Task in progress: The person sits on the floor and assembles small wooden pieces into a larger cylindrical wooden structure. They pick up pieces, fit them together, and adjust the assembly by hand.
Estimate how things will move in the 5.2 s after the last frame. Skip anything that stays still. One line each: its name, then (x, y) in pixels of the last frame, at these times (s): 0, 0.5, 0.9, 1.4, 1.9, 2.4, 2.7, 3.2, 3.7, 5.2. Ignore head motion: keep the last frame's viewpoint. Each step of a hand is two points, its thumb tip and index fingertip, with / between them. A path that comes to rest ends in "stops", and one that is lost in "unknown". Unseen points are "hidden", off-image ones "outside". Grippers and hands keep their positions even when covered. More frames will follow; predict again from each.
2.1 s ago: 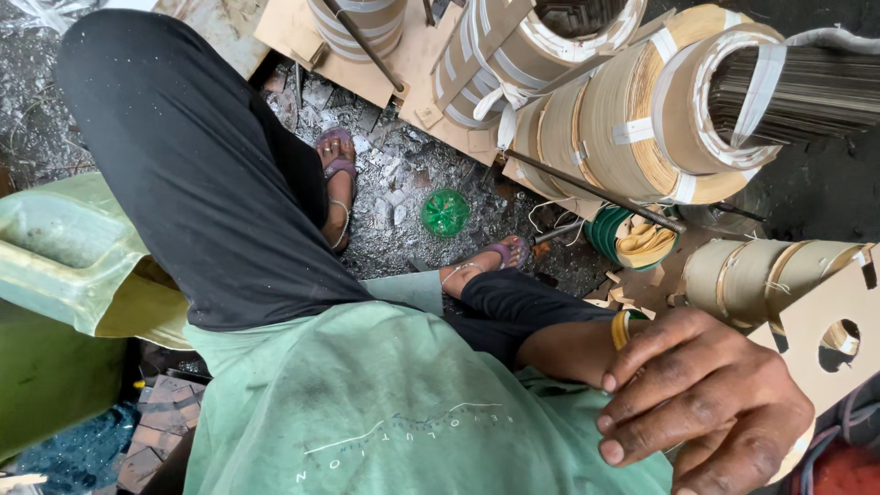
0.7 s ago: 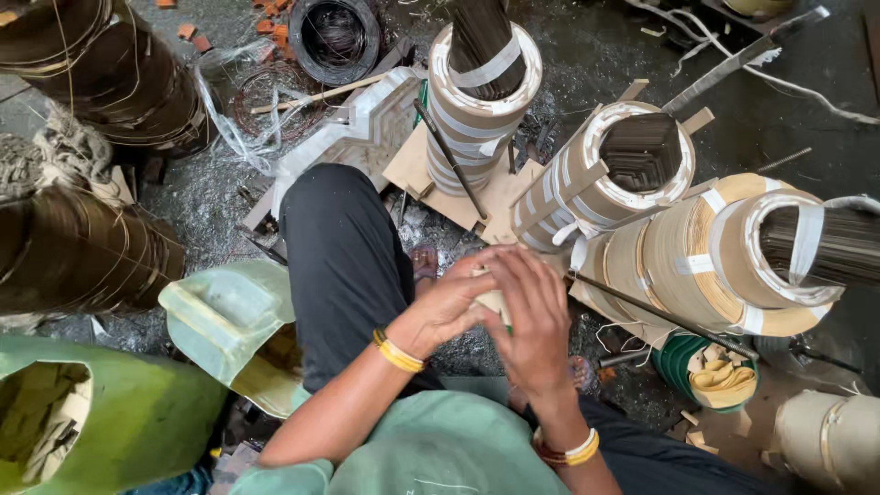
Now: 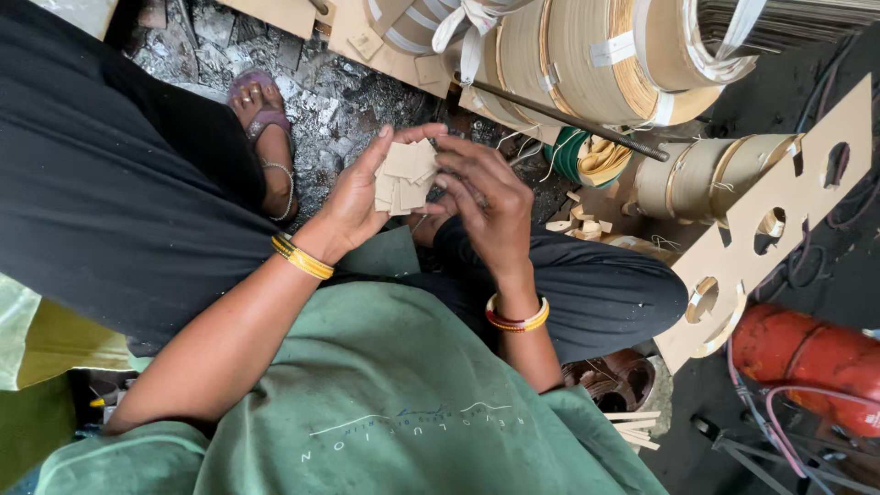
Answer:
bunch of small tan spacer pieces: (404, 176) (407, 198) (408, 199) (410, 197) (411, 199) (407, 196) (402, 193) (408, 204) (399, 206) (338, 143)
left hand: (386, 128)/(438, 132) (408, 144)/(439, 177) (408, 140)/(448, 182) (410, 139)/(447, 183) (417, 159)/(446, 157) (409, 145)/(444, 168) (403, 140)/(439, 160) (424, 188)/(442, 193) (422, 183)/(433, 192) (303, 101)/(351, 98)
right hand: (444, 179)/(444, 154) (419, 201)/(425, 181) (434, 206)/(434, 172) (435, 204)/(436, 161) (428, 203)/(437, 161) (431, 196)/(452, 150) (409, 214)/(414, 172) (427, 203)/(445, 164) (420, 203)/(437, 161) outside

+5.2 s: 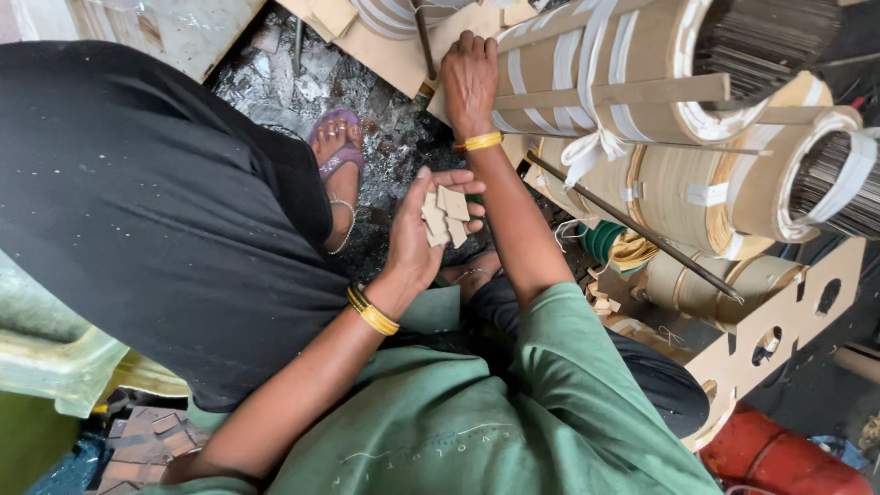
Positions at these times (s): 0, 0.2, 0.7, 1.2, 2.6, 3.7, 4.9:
bunch of small tan spacer pieces: (444, 216) (446, 221) (473, 258) (480, 270) (476, 261) (480, 272) (428, 255)
left hand: (426, 172)/(467, 177) (428, 175)/(470, 179) (480, 215)/(504, 212) (486, 218)/(508, 246) (466, 201)/(501, 241) (496, 268)/(500, 268) (449, 238)/(459, 231)
right hand: (451, 46)/(452, 35) (479, 130)/(472, 104) (475, 266)/(491, 236) (501, 279)/(505, 249) (490, 272)/(507, 245) (493, 283)/(516, 251) (541, 179)/(546, 176)

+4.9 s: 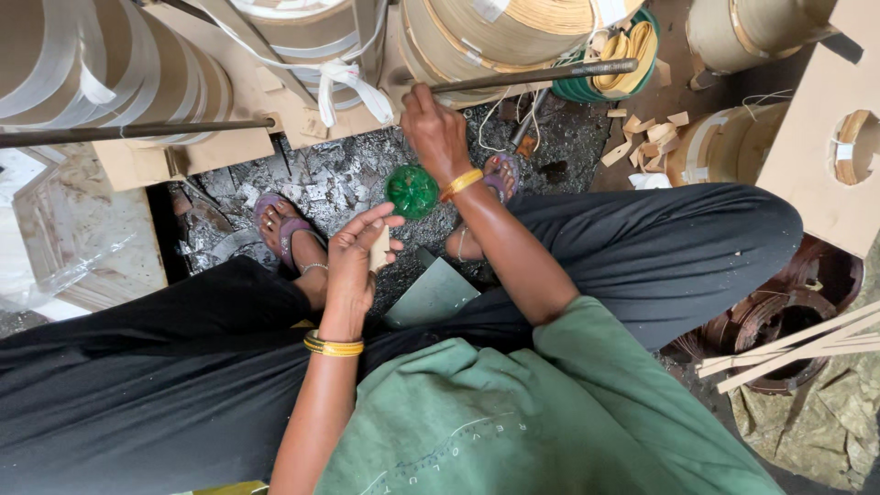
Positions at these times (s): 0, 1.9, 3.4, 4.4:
tan paper-wrapped coil ring with white tape: (516, 21) (516, 21) outside outside
left hand: (381, 221)/(390, 206) outside (516, 21)/outside outside
right hand: (404, 103)/(404, 97) (387, 94)/(393, 80) outside outside

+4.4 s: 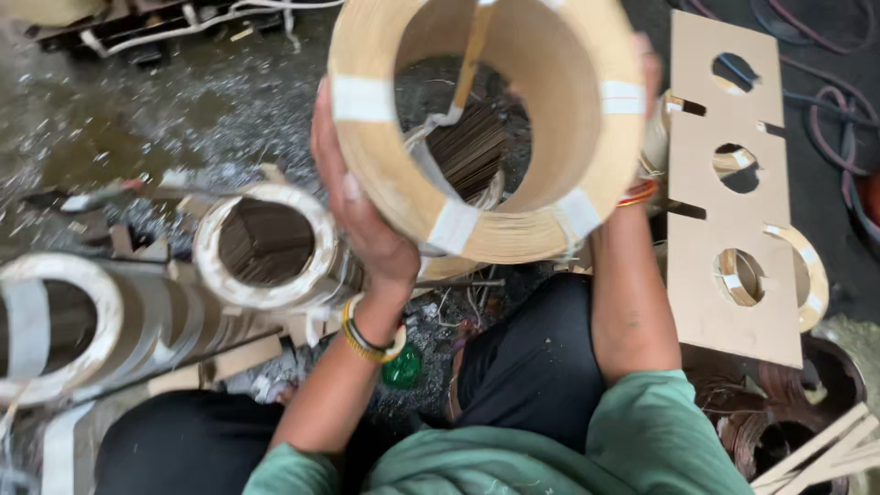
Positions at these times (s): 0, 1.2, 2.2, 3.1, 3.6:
tan paper-wrapped coil ring with white tape: (485, 117) (315, 259) (321, 257) (298, 253) (274, 245)
left hand: (346, 175)/(336, 92) (158, 340)/(149, 323) (112, 324)/(160, 293) (148, 293)/(180, 278) (92, 263)/(151, 241)
right hand: (618, 54)/(573, 31) (420, 272)/(399, 253) (386, 253)/(376, 225) (351, 240)/(344, 195) (328, 244)/(314, 180)

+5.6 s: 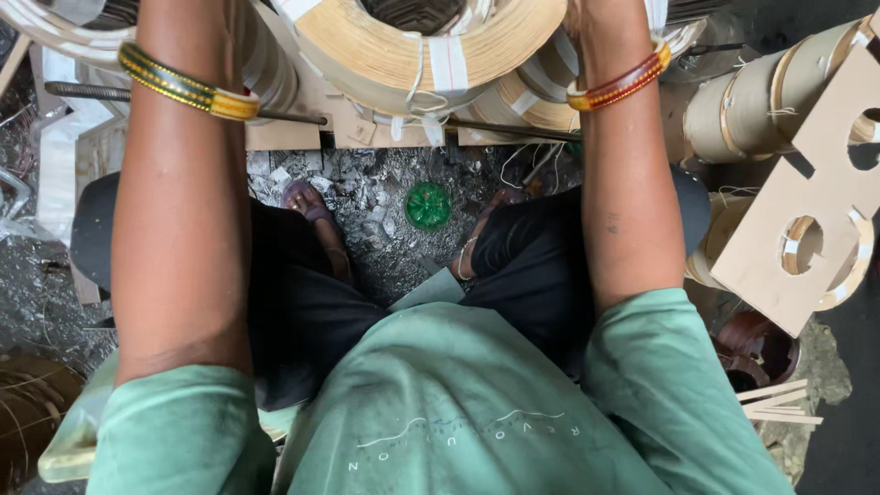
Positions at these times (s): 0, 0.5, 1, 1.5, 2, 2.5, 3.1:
white cloth tie ribbon: (417, 128) (417, 128) (417, 128) (410, 128) (408, 130) (408, 146) (321, 115)

